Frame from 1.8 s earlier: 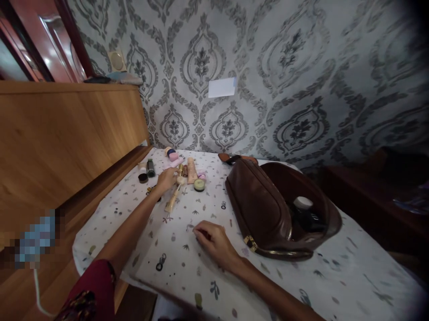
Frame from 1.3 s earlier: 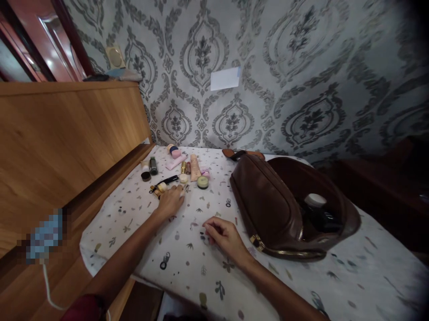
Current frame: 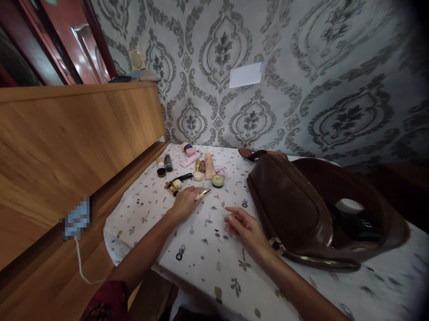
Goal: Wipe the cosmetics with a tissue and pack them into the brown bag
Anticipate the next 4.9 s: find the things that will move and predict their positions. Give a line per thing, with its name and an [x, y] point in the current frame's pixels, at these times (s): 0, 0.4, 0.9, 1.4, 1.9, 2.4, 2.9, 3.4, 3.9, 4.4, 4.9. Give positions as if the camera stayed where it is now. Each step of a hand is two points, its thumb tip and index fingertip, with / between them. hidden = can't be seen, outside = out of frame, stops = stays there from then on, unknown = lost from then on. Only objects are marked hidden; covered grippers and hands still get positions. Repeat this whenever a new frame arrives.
slim beige tube with silver cap: [200, 196] [199, 195] [199, 192] [197, 191] [199, 191] [196, 197] [196, 197] [208, 202] [222, 207] [222, 208] [215, 207]
crumpled white tissue: hidden hidden hidden hidden hidden hidden [198, 172] [204, 195] [216, 213] [218, 216] [202, 207]
left hand: [201, 198]/[202, 195] [200, 197]/[201, 194] [199, 195]/[198, 193] [197, 193]/[196, 192] [200, 191]/[197, 189] [213, 175]/[212, 172] [204, 172]/[203, 170] [200, 199]/[208, 192] [210, 216]/[225, 208] [224, 218]/[220, 214] [208, 208]/[205, 206]
right hand: [227, 215]/[224, 210] [229, 215]/[224, 213] [233, 214]/[226, 213] [231, 219]/[223, 220] [225, 235]/[219, 234] [224, 238]/[218, 237] [226, 234]/[220, 237] [225, 224]/[220, 225] [222, 207]/[220, 213] [224, 209]/[223, 219] [229, 207]/[227, 212]

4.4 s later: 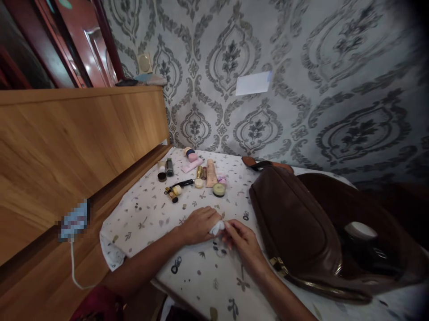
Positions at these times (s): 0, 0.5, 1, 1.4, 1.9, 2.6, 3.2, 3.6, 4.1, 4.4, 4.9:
slim beige tube with silver cap: [221, 220] [214, 218] [208, 210] [204, 211] [214, 208] [211, 214] [219, 211] [229, 205] [223, 205] [219, 208] [210, 214]
crumpled white tissue: [217, 227] [201, 217] [187, 201] [188, 205] [204, 215] [202, 212] [203, 206] [213, 211] [220, 222] [210, 210] [204, 206]
left hand: [223, 231]/[218, 226] [207, 219]/[204, 216] [197, 195]/[193, 202] [195, 190]/[195, 198] [213, 209]/[215, 205] [210, 190]/[210, 197] [205, 189]/[208, 193] [219, 208]/[215, 210] [228, 222]/[225, 222] [218, 209]/[215, 209] [211, 196]/[204, 193]
right hand: [223, 222]/[221, 232] [229, 221]/[226, 224] [228, 221]/[226, 226] [219, 230]/[217, 228] [220, 228]/[217, 222] [218, 231]/[211, 223] [221, 228]/[217, 223] [228, 222]/[225, 220] [227, 224]/[222, 212] [223, 228]/[217, 216] [218, 236]/[210, 221]

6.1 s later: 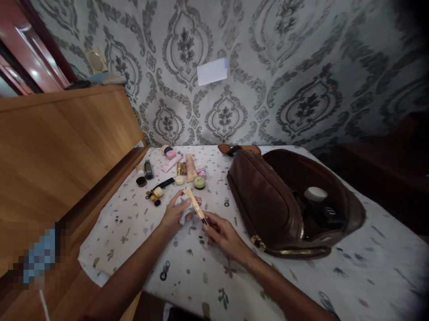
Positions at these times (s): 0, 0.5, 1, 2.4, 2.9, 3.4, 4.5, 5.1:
crumpled white tissue: [186, 210] [177, 205] [194, 215] [182, 207] [182, 206] [180, 206] [176, 197] [179, 200]
left hand: [193, 198]/[191, 191] [183, 192]/[181, 191] [205, 214]/[207, 202] [189, 193]/[186, 195] [191, 194]/[186, 194] [191, 196]/[188, 193] [183, 192]/[182, 192] [182, 193]/[183, 195]
right hand: [201, 225]/[194, 214] [199, 229]/[197, 214] [203, 218]/[200, 216] [202, 233]/[197, 215] [205, 234]/[197, 215] [207, 233]/[197, 218] [201, 224]/[194, 211] [203, 217]/[201, 210]

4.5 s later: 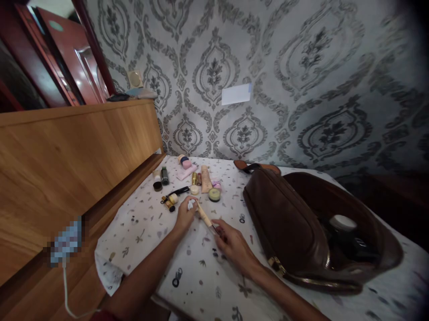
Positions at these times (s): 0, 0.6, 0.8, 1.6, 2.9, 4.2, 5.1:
slim beige tube with silver cap: [206, 218] [212, 213] [215, 213] [204, 219] [200, 225] [211, 215] [207, 219]
crumpled white tissue: [192, 205] [196, 209] [213, 224] [189, 205] [190, 208] [206, 225] [195, 215]
left hand: [200, 201]/[198, 201] [199, 202]/[199, 204] [211, 217]/[215, 215] [190, 196]/[192, 196] [194, 198]/[191, 210] [213, 210]/[214, 212] [196, 195]/[196, 205]
right hand: [216, 236]/[209, 222] [219, 229]/[215, 222] [219, 227]/[215, 223] [215, 234]/[209, 228] [210, 240]/[206, 231] [217, 226]/[210, 215] [213, 231]/[205, 229]

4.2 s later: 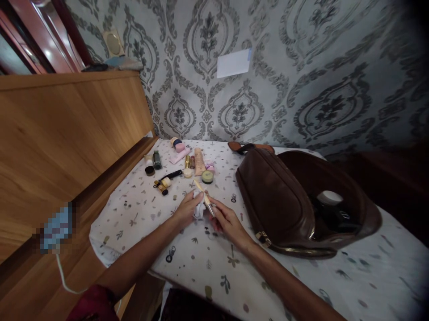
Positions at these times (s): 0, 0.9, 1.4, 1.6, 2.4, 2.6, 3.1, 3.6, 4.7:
slim beige tube with silver cap: [204, 196] [200, 200] [205, 193] [211, 192] [233, 197] [234, 197] [236, 200] [328, 138] [288, 160]
crumpled white tissue: [199, 206] [188, 197] [194, 200] [204, 205] [209, 213] [209, 213] [206, 214] [199, 212] [202, 213]
left hand: [205, 192]/[207, 193] [188, 178]/[189, 188] [196, 183]/[201, 192] [214, 200]/[218, 200] [221, 206]/[221, 210] [221, 209]/[219, 213] [210, 195]/[208, 210] [207, 193]/[204, 202] [210, 198]/[208, 208]
right hand: [210, 207]/[203, 196] [206, 211]/[198, 210] [210, 206]/[207, 206] [209, 207]/[213, 210] [229, 194]/[229, 200] [224, 199]/[223, 201] [221, 205]/[217, 207] [316, 156]/[327, 162] [293, 168]/[290, 165]

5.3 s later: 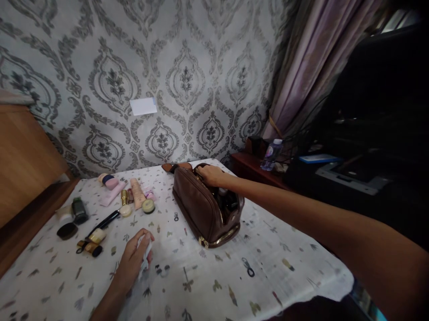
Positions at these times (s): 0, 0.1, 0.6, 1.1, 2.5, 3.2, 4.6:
slim beige tube with silver cap: [198, 174] [199, 175] [204, 179] [209, 183] stops
crumpled white tissue: [145, 250] [146, 250] [147, 252] [145, 247] [110, 203] hidden hidden
small cream-colored jar: [125, 210] [125, 210] [125, 210] [125, 210] [125, 210] hidden [145, 216]
left hand: [151, 231]/[153, 242] [151, 231]/[153, 243] [152, 233]/[153, 243] [148, 231]/[150, 241] [113, 201]/[116, 200] [128, 204]/[129, 198] [148, 210]/[144, 209]
right hand: [200, 177]/[199, 173] [201, 177]/[201, 176] [202, 174]/[202, 175] [154, 253]/[155, 255] [142, 244]/[136, 247] [142, 245]/[136, 248] [143, 241]/[137, 242]

